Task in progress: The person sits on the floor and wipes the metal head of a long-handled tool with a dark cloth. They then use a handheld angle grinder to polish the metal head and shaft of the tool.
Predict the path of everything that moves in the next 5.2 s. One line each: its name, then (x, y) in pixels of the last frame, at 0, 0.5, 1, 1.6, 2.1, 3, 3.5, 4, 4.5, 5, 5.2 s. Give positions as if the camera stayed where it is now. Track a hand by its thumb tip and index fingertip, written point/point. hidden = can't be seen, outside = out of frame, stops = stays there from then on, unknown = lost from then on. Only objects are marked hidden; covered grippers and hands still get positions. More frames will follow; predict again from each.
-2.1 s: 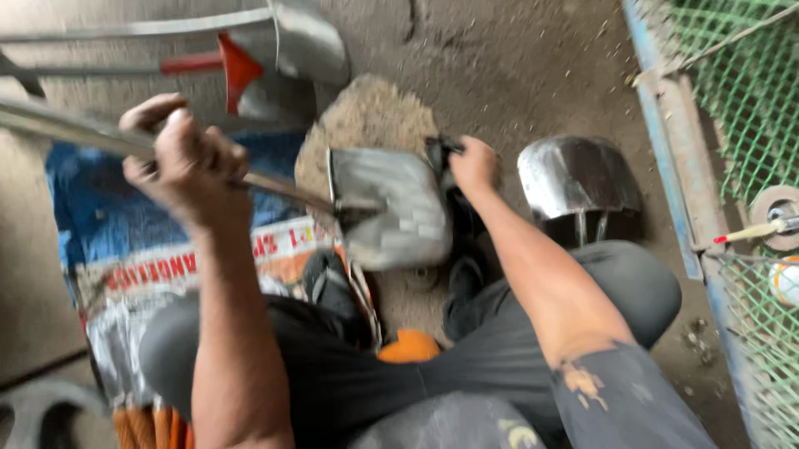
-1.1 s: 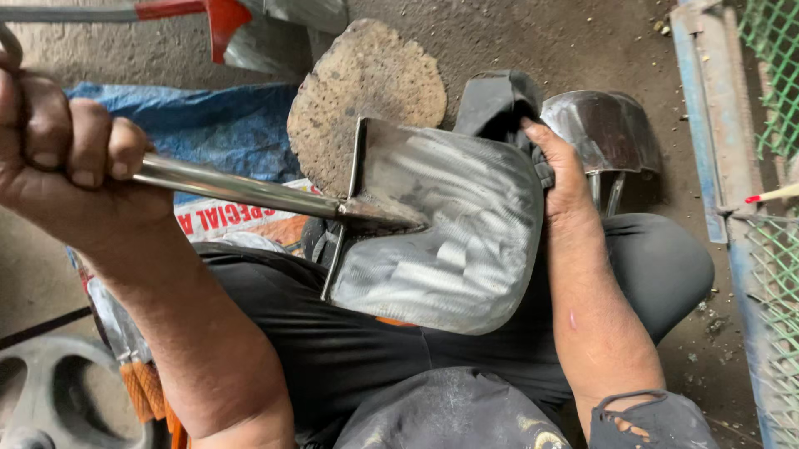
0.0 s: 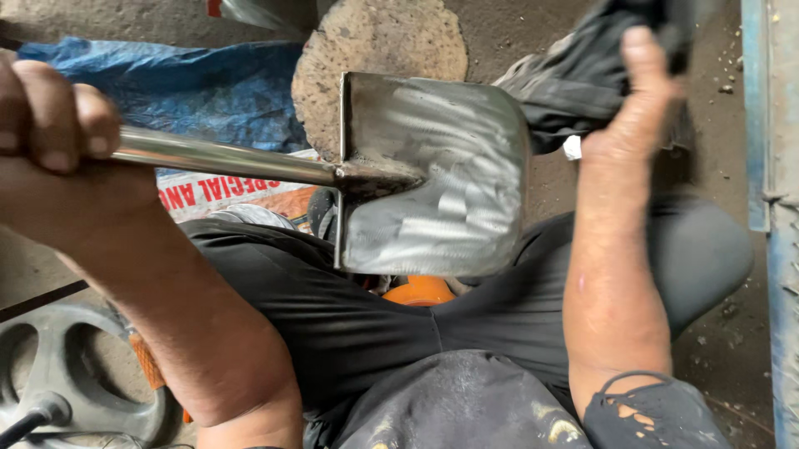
steel shovel with ground blade: (375, 177) (310, 144) (298, 73) (293, 61) (269, 69) (266, 51) (280, 101) (281, 100) (255, 49) (292, 41) (279, 75)
dark cloth: (581, 81) (383, 107) (338, 78) (357, 73) (359, 66) (318, 17) (402, 79) (355, 52) (369, 39) (372, 120) (432, 115)
left hand: outside/(29, 156) outside/(68, 115) (76, 48)/(84, 17) (68, 71)/(112, 94) (38, 28)/(35, 27) (75, 18)/(67, 14) (38, 27)/(48, 22) (97, 43)/(91, 35) (133, 15)/outside (99, 43)/(105, 31) (94, 52)/(85, 29)
right hand: (635, 36)/(647, 11) (404, 106)/(398, 83) (346, 121)/(336, 87) (343, 103)/(353, 94) (338, 116)/(329, 91) (304, 39)/(310, 24) (386, 101)/(392, 80) (343, 51)/(344, 30) (355, 49)/(364, 38) (367, 161)/(374, 139) (405, 144)/(409, 127)

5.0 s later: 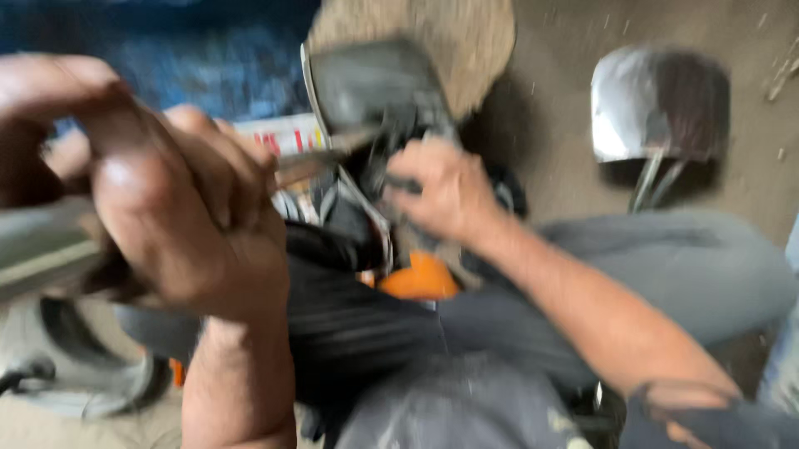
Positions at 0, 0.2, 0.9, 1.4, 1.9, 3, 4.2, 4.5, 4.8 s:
steel shovel with ground blade: (356, 137) (341, 183) (346, 174) (354, 186) (362, 201) (397, 159) (391, 207) (386, 227) (390, 222)
dark cloth: (399, 156) (459, 147) (379, 184) (370, 168) (450, 124) (468, 143) (450, 99) (455, 107) (433, 95)
left hand: (139, 161)/(141, 133) (134, 178)/(121, 139) (132, 149)/(122, 141) (165, 168)/(168, 149) (132, 154)/(123, 147) (11, 348)/(82, 328) (43, 327)/(53, 318) (36, 349)/(63, 343) (19, 396)/(47, 383)
right hand: (392, 199)/(400, 175) (428, 175)/(434, 156) (390, 209)/(395, 186) (365, 211)/(365, 188) (444, 124)/(453, 109) (450, 176)/(458, 145) (403, 124)/(412, 106) (384, 149)/(392, 141) (359, 95)/(373, 96)

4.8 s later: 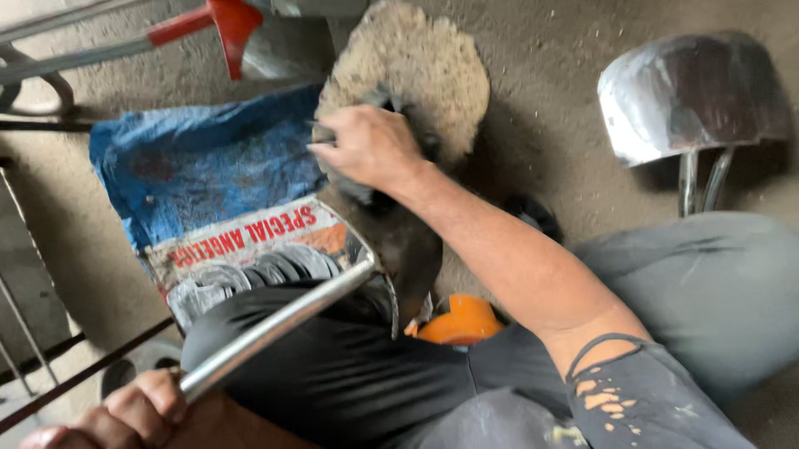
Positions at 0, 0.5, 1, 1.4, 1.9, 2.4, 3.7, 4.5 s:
steel shovel with ground blade: (375, 258) (353, 246) (358, 241) (332, 277) (335, 295) (288, 390) (398, 228) (386, 223)
dark cloth: (387, 131) (422, 183) (391, 309) (397, 195) (408, 214) (395, 251) (530, 205) (555, 166)
left hand: outside (37, 409)/(63, 408) (32, 402)/(39, 386) (41, 379)/(52, 369) (35, 369)/(44, 358) (170, 333)/(148, 319) unknown
right hand: (313, 149)/(331, 145) (416, 167)/(428, 165) (381, 304)/(395, 282) (316, 224)/(327, 202) (382, 160)/(392, 144) (366, 275)/(371, 253) (431, 232)/(425, 227) (434, 198)/(424, 188)

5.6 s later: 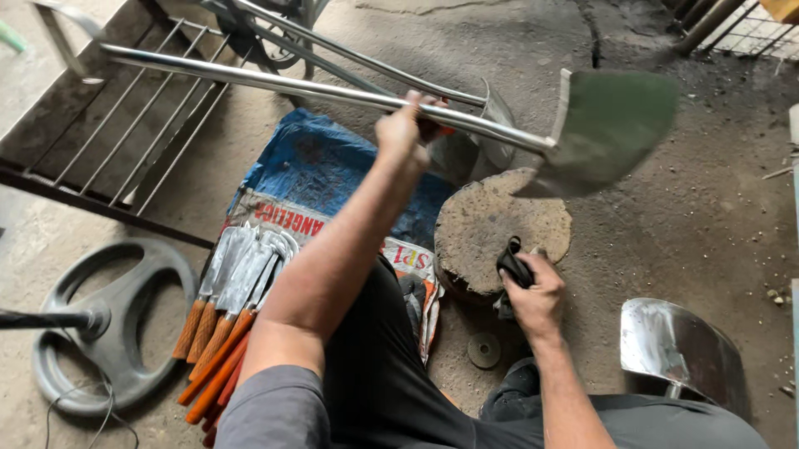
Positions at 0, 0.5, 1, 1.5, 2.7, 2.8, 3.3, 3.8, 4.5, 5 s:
steel shovel with ground blade: (547, 147) (498, 143) (492, 138) (498, 126) (441, 154) (441, 155) (456, 152) (475, 155) (467, 152) (467, 152)
dark cloth: (513, 272) (526, 271) (511, 272) (510, 267) (505, 264) (504, 266) (505, 267) (514, 272) (522, 264) (704, 364)
left hand: (415, 92)/(426, 98) (377, 85)/(382, 93) (380, 90)/(382, 99) (379, 82)/(377, 92) (364, 98)/(359, 102) (365, 97)/(360, 102) (379, 102)/(375, 105) (385, 107)/(383, 113) (456, 95)/(456, 91) (549, 200)/(559, 186)
right hand: (504, 270)/(517, 255) (513, 268)/(528, 258) (505, 268)/(520, 257) (501, 268)/(517, 256) (495, 267)/(508, 254) (495, 267)/(507, 254) (496, 270)/(509, 254) (504, 275)/(518, 258) (503, 252)/(520, 248) (720, 373)/(741, 369)

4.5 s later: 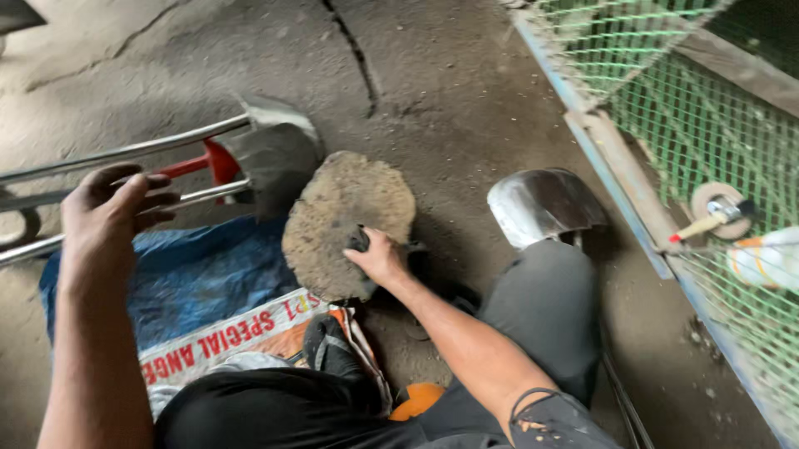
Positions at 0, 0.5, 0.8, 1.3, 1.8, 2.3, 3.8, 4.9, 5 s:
dark cloth: (363, 244) (526, 214) (535, 303) (540, 316) (569, 296) (523, 307) (357, 254) (373, 230) (374, 251)
shiny steel shovel: (539, 208) (539, 208) (539, 208) (521, 208) (506, 159) (405, 180) (333, 284) (343, 230) (344, 229)
left hand: (136, 180)/(139, 171) (287, 224)/(290, 198) (289, 219)/(290, 202) (277, 218)/(280, 202) (297, 251)/(293, 230) (273, 247)/(259, 229) (119, 113)/(122, 126) (162, 160)/(178, 190) (145, 174)/(165, 198)
right hand: (339, 252)/(352, 232) (539, 212)/(549, 195) (558, 278)/(544, 274) (573, 309)/(558, 300) (626, 287)/(596, 272) (556, 291)/(557, 279) (349, 254)/(354, 227) (365, 233)/(371, 217) (369, 236)/(362, 225)

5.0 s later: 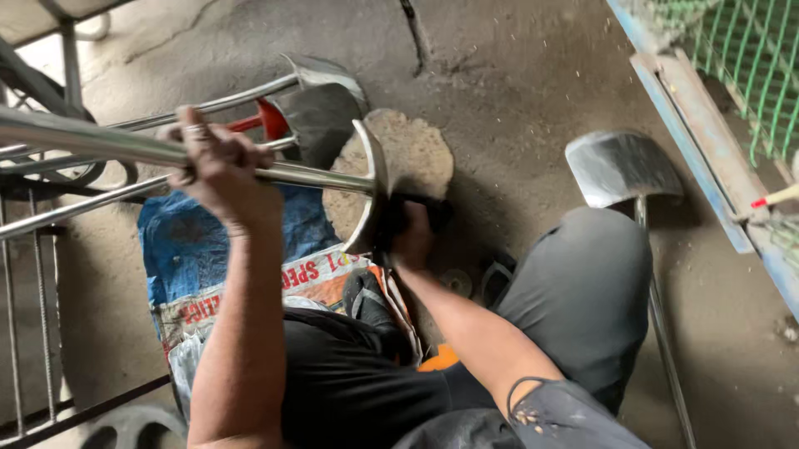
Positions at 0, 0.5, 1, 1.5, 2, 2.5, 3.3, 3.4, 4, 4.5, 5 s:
dark cloth: (409, 215) (397, 191) (395, 174) (351, 158) (326, 156) (317, 129) (337, 202) (363, 198) (414, 227) (406, 214) (334, 225)
shiny steel shovel: (373, 187) (367, 199) (344, 213) (343, 198) (330, 221) (337, 225) (296, 236) (311, 221) (334, 225) (340, 215) (301, 243)
left hand: (190, 122)/(206, 145) (159, 213)/(175, 217) (154, 298)/(198, 310) (161, 278)/(197, 298) (145, 290)/(183, 309) (142, 292)/(175, 311) (142, 304)/(179, 312) (140, 302)/(177, 311) (141, 299)/(179, 309) (156, 292)/(189, 306) (164, 293)/(198, 300)
right hand: (405, 199)/(400, 189) (386, 183)/(393, 166) (350, 185)/(363, 166) (338, 170)/(343, 152) (310, 169)/(318, 152) (293, 147)/(303, 132) (320, 226)/(331, 209) (346, 222)/(357, 204) (390, 233)/(404, 222) (387, 231)/(401, 219) (317, 253)/(326, 228)

